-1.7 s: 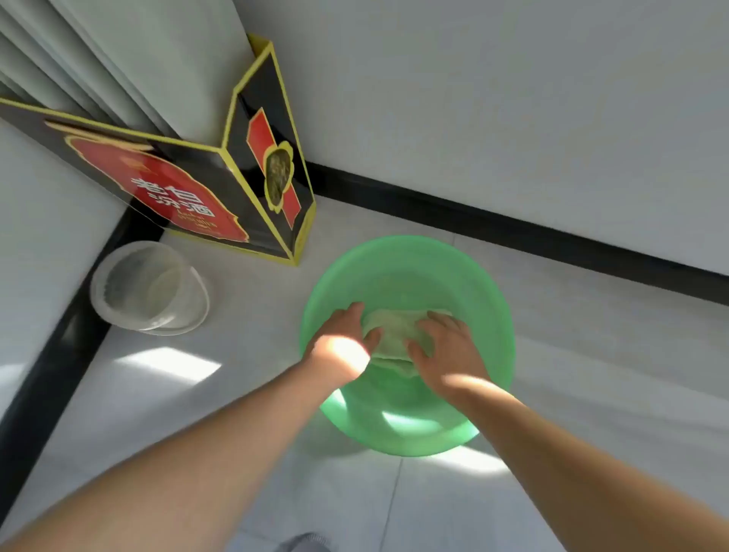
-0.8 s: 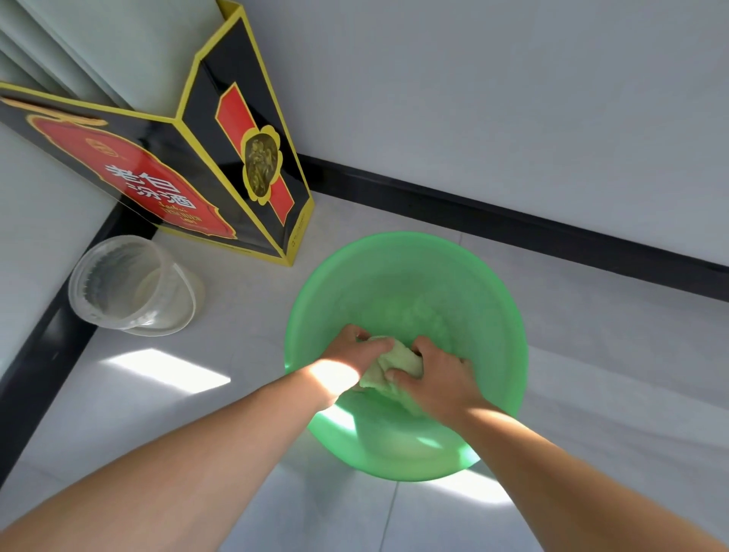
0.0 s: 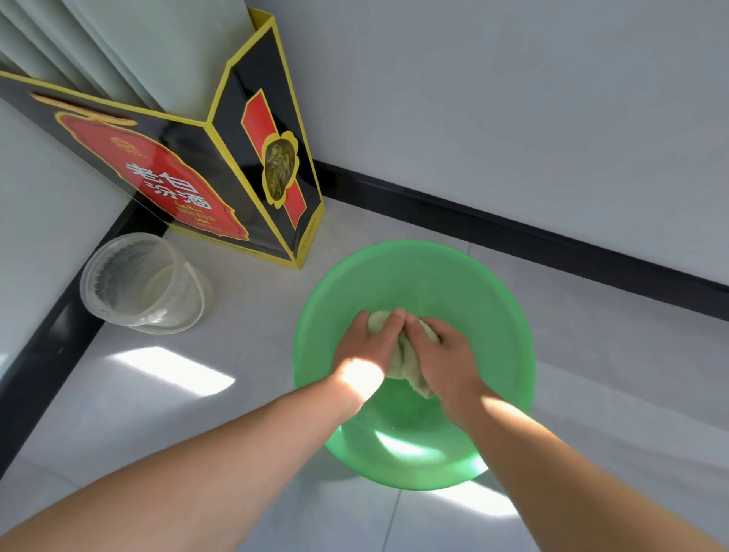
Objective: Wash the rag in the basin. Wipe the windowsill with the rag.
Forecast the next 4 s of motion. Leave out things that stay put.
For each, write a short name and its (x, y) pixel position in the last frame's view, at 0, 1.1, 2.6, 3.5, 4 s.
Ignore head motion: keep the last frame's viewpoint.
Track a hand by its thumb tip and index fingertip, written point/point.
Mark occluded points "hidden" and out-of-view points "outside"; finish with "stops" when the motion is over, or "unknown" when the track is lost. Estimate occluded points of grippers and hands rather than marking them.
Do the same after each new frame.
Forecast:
light green rag: (402, 351) (406, 322) (406, 328) (432, 284) hidden
left hand: (398, 306)/(389, 328) (401, 281)/(398, 310) (388, 301)/(393, 332) (406, 244)/(367, 242) unknown
right hand: (407, 315)/(398, 324) (414, 283)/(398, 298) (406, 312)/(409, 326) (476, 262)/(491, 256) unknown

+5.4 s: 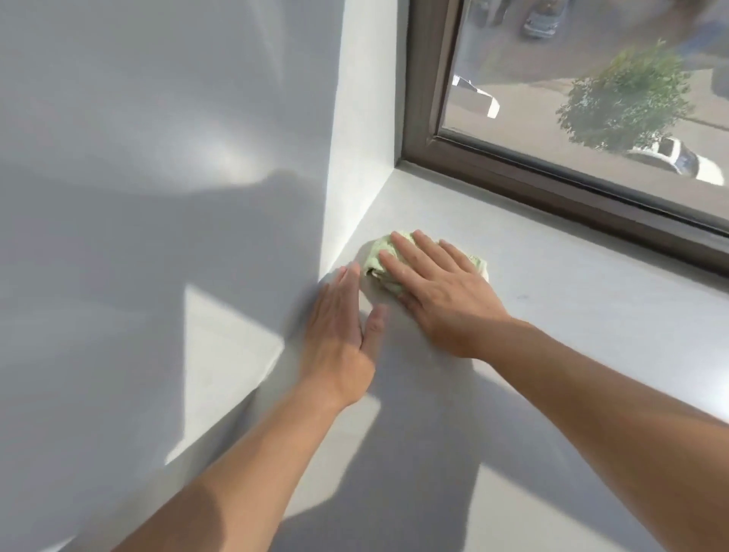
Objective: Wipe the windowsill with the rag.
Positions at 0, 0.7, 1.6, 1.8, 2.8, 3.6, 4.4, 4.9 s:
light green rag: (419, 263) (404, 248) (414, 231) (409, 327) (338, 324) (460, 233) (390, 310) (278, 426)
left hand: (379, 305)/(355, 267) (383, 325)/(358, 286) (349, 383)/(323, 345) (347, 379)/(326, 346) (285, 478)/(267, 419) (333, 414)/(317, 368) (302, 442)/(293, 388) outside/(219, 533)
right hand: (402, 291)/(386, 252) (393, 278)/(372, 247) (399, 250)/(386, 214) (404, 355)/(373, 319) (324, 350)/(307, 307) (444, 243)/(438, 205) (379, 331)/(358, 290) (269, 457)/(244, 412)

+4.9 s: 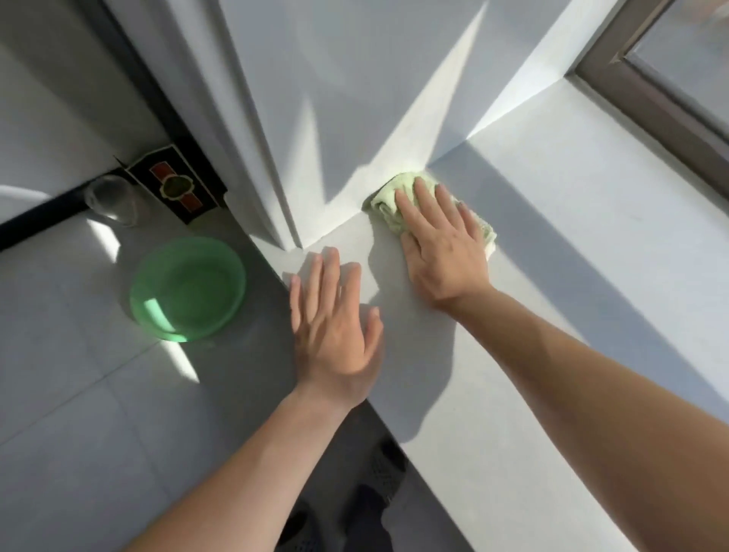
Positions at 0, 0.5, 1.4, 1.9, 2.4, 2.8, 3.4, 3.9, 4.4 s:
light green rag: (424, 212) (368, 256) (363, 310) (509, 317) (680, 195) (652, 182) (707, 248) (689, 263) (635, 237)
left hand: (368, 308)/(353, 264) (369, 340)/(309, 313) (402, 402)/(347, 368) (459, 276)/(435, 246) (561, 215)/(560, 190) (560, 226)/(554, 194) (551, 225)/(554, 195) (518, 223)/(522, 197) (495, 241)/(504, 211)
right hand: (407, 232)/(398, 192) (363, 281)/(339, 249) (376, 334)/(334, 318) (503, 352)/(486, 307) (656, 204)/(665, 170) (627, 184)/(640, 154) (677, 241)/(707, 219) (654, 253)/(697, 236) (603, 235)/(636, 209)

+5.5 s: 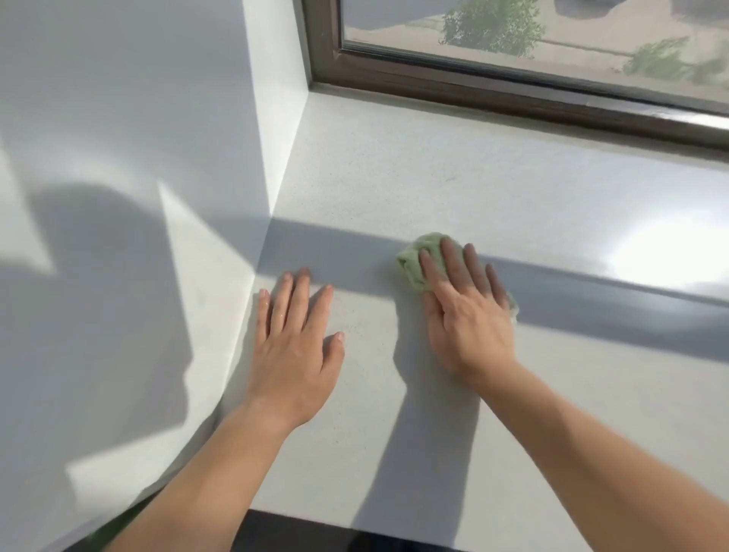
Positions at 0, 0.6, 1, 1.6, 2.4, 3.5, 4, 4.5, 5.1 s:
light green rag: (450, 273) (477, 291) (491, 318) (368, 430) (468, 442) (570, 245) (565, 193) (470, 142) (560, 149)
left hand: (332, 331)/(323, 285) (329, 367)/(311, 315) (331, 372)/(315, 318) (291, 413)/(300, 356) (376, 399)/(370, 345) (421, 323)/(406, 285) (444, 214)/(434, 175) (443, 215)/(430, 176) (435, 215)/(425, 176)
right hand: (434, 295)/(428, 254) (451, 301)/(461, 259) (468, 325)/(478, 284) (347, 462)/(336, 415) (444, 461)/(462, 407) (552, 256)/(554, 219) (540, 201)/(547, 163) (453, 156)/(448, 123) (546, 160)/(541, 131)

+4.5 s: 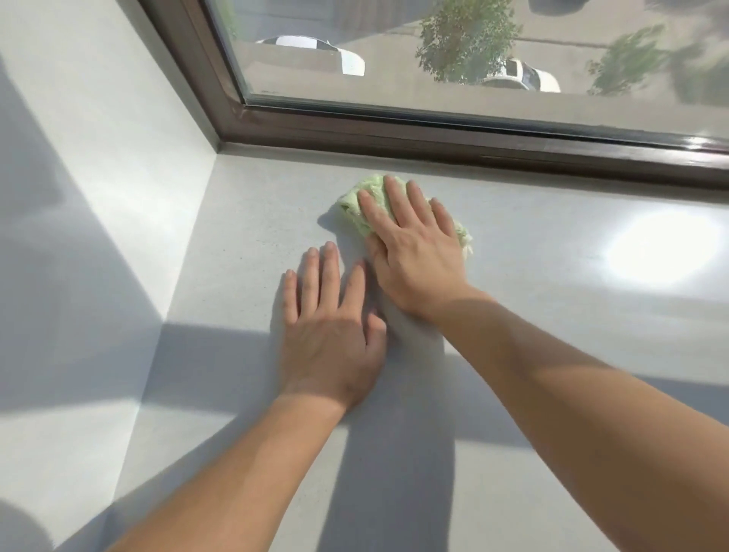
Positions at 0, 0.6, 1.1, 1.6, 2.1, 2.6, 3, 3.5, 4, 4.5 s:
light green rag: (399, 214) (503, 218) (574, 219) (588, 251) (590, 286) (555, 374) (598, 436) outside outside outside
left hand: (368, 310)/(353, 259) (358, 312)/(347, 261) (390, 327)/(370, 271) (418, 378)/(395, 328) (422, 368)/(398, 313) (424, 380)/(405, 321) outside/(402, 474) outside/(405, 476) outside/(428, 494) outside/(489, 508)
right hand: (379, 233)/(372, 193) (488, 233)/(480, 195) (552, 226)/(554, 189) (565, 259)/(567, 219) (562, 298)/(567, 251) (533, 402)/(527, 345) (563, 450)/(569, 391) outside/(539, 524) outside outside

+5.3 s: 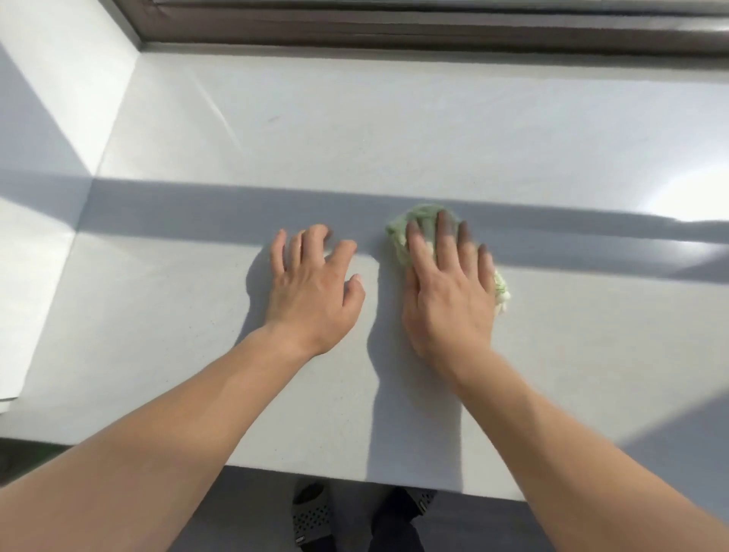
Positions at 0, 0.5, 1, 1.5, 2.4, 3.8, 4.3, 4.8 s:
light green rag: (443, 252) (446, 188) (447, 116) (451, 75) (558, 88) (571, 202) (521, 281) (505, 398)
left hand: (353, 276)/(346, 250) (365, 243)/(361, 200) (393, 164)/(386, 126) (392, 167)/(383, 126) (402, 161)/(389, 127) (424, 257)/(412, 228) (410, 330)/(395, 283) (413, 331)/(398, 280)
right hand: (421, 271)/(424, 225) (427, 213)/(419, 170) (428, 137)/(416, 105) (438, 91)/(425, 63) (538, 102)/(534, 71) (546, 217)/(548, 175) (495, 300)/(497, 255) (480, 422)/(474, 374)

